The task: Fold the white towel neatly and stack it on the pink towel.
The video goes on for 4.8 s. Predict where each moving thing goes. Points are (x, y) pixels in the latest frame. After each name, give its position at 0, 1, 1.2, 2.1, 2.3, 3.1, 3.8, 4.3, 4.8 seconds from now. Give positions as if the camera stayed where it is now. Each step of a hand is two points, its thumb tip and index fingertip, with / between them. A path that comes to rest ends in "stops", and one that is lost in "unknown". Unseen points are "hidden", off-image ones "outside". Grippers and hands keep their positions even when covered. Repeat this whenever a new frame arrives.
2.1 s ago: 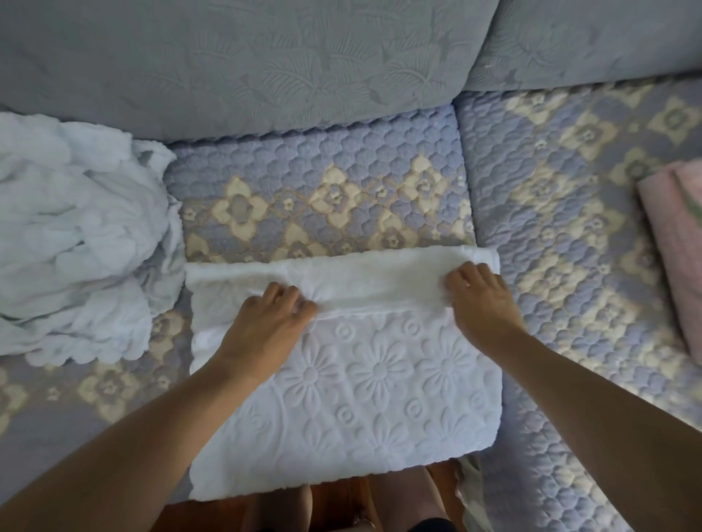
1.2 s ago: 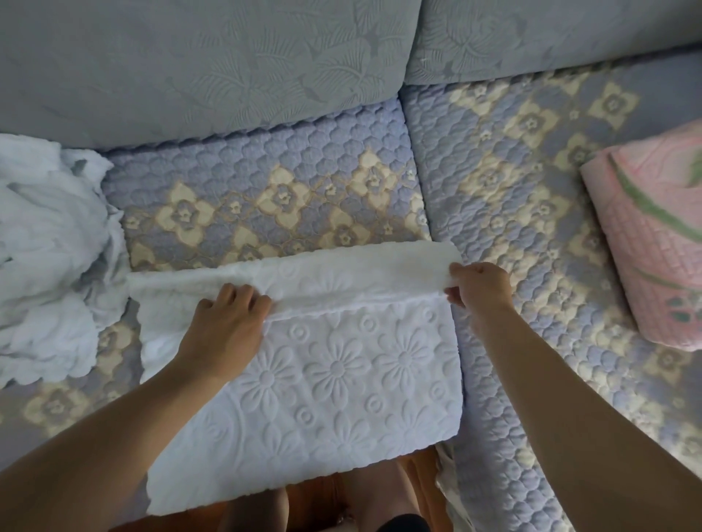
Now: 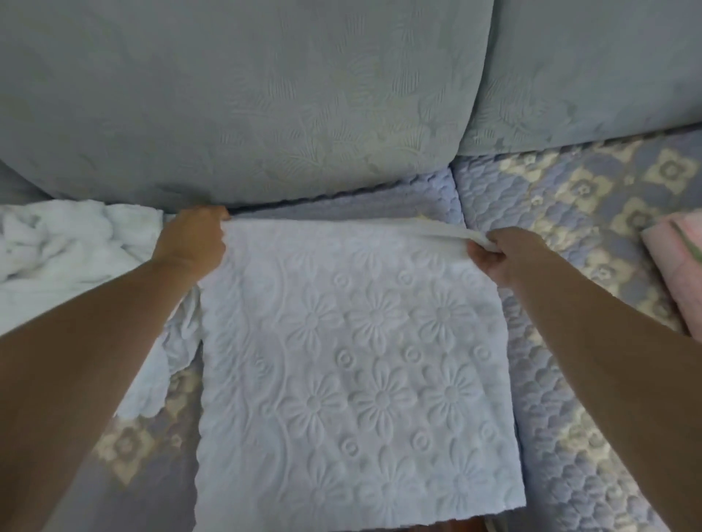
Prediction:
white floral embossed towel: (356, 373) (351, 347) (356, 381) (356, 331) (355, 329) (341, 325) (342, 327) (332, 327) (340, 326)
left hand: (213, 234)/(222, 218) (230, 501)/(227, 499) outside (213, 283)/(216, 286) (215, 275)/(215, 280) (305, 303)/(287, 272) (279, 326)/(264, 290) (242, 326)/(216, 299) (230, 335)/(240, 334)
right hand: (479, 237)/(480, 236) (503, 476)/(503, 469) (534, 529)/(523, 525) (483, 265)/(483, 271) (486, 263)/(485, 271) (446, 266)/(463, 246) (320, 314)/(338, 284) (318, 270)/(335, 247) (310, 285)/(328, 265)

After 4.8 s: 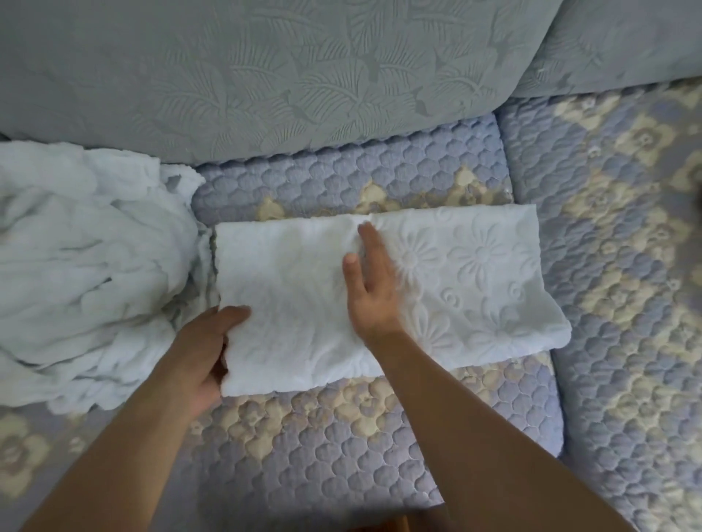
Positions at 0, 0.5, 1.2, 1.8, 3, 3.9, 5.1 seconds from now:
white floral embossed towel: (384, 296) hidden outside (631, 266) (484, 312) (583, 431) outside
left hand: (256, 310)/(265, 308) (570, 298)/(528, 218) (488, 302)/(473, 261) (406, 300)/(393, 299) (412, 322)/(391, 271) (341, 387)/(355, 375) outside
right hand: (351, 249)/(365, 226) (541, 222)/(513, 228) (566, 242)/(560, 214) (513, 258)/(507, 254) (409, 286)/(423, 248) (493, 346)/(470, 331) outside

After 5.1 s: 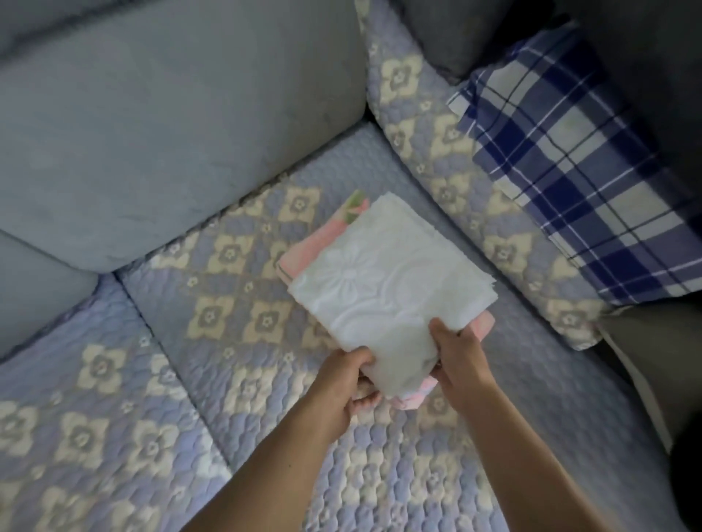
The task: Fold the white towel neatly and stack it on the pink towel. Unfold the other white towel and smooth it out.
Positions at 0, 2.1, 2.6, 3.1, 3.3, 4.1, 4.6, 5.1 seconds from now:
white floral embossed towel: (392, 290) hidden hidden outside stops
left hand: (372, 355)/(379, 352) outside outside unknown
right hand: (433, 321)/(435, 309) outside outside unknown

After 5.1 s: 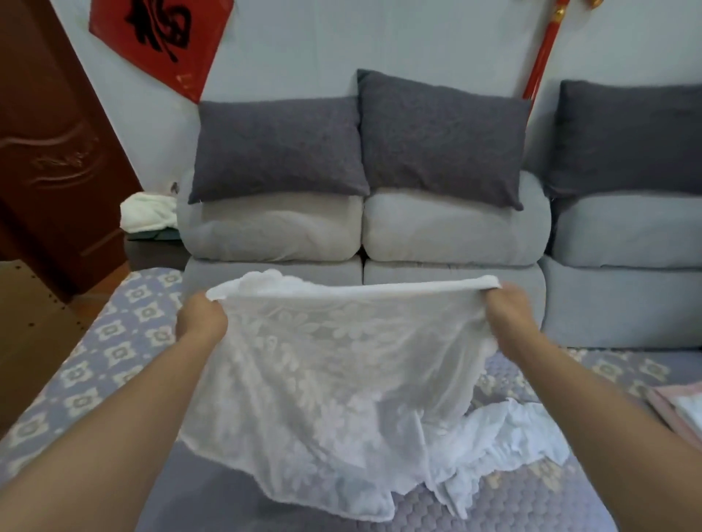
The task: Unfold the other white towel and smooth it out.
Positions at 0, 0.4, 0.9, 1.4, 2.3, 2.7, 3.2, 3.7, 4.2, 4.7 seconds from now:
white lacy scalloped towel: (346, 389) (309, 182) (267, 258) (239, 481) (221, 459) (225, 481) (209, 443) (220, 465) (224, 474) (235, 471)
left hand: (208, 304)/(203, 308) outside (29, 162)/(28, 167) outside (111, 386)/(124, 371) (228, 424)/(234, 416) (48, 369)/(54, 364) (195, 425)/(202, 381) (205, 401)/(223, 377) (102, 345)/(109, 345)
right hand: (487, 287)/(476, 295) outside (389, 151)/(401, 174) outside (343, 375)/(348, 372) (221, 413)/(227, 410) (396, 355)/(401, 351) (294, 400)/(295, 402) (245, 403)/(247, 383) (426, 526)/(452, 495)

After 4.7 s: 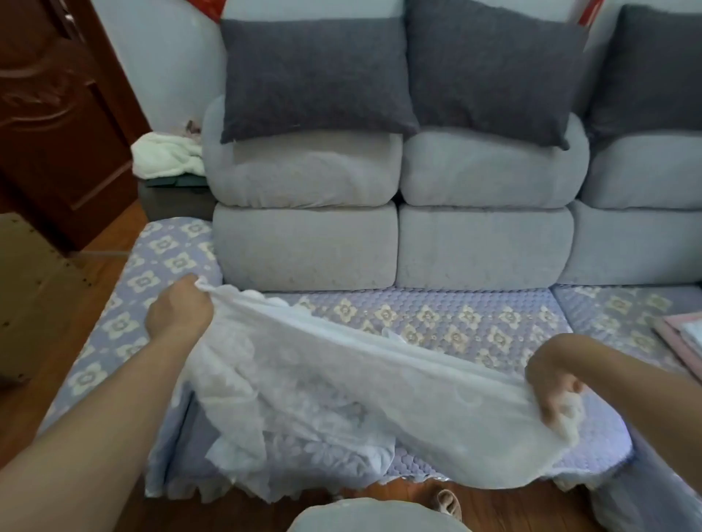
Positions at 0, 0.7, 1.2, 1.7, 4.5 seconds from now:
white lacy scalloped towel: (351, 395) (560, 194) outside (636, 217) (644, 367)
left hand: (195, 286)/(195, 287) outside outside outside (479, 267)/(464, 266)
right hand: (545, 425)/(554, 402) outside outside outside outside/(696, 277)

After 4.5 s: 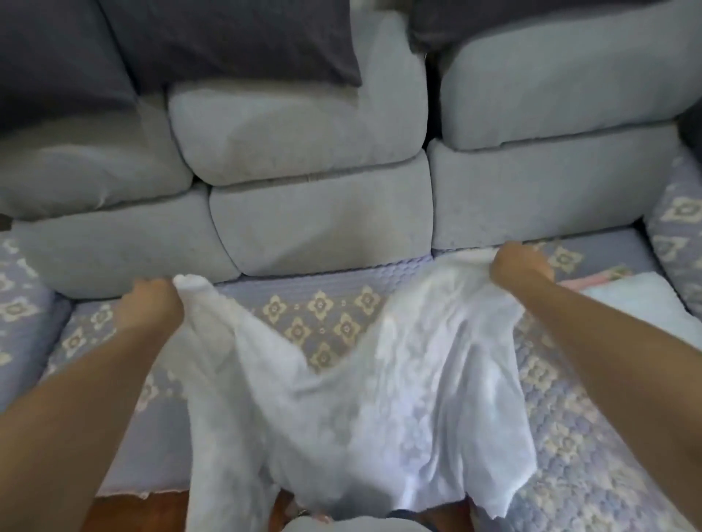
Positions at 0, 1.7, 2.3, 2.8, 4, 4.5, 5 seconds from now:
white lacy scalloped towel: (362, 411) (92, 396) outside outside outside outside outside
left hand: (160, 298)/(154, 295) outside outside outside outside unknown
right hand: (505, 269)/(508, 261) (30, 427)/(33, 432) outside outside outside unknown

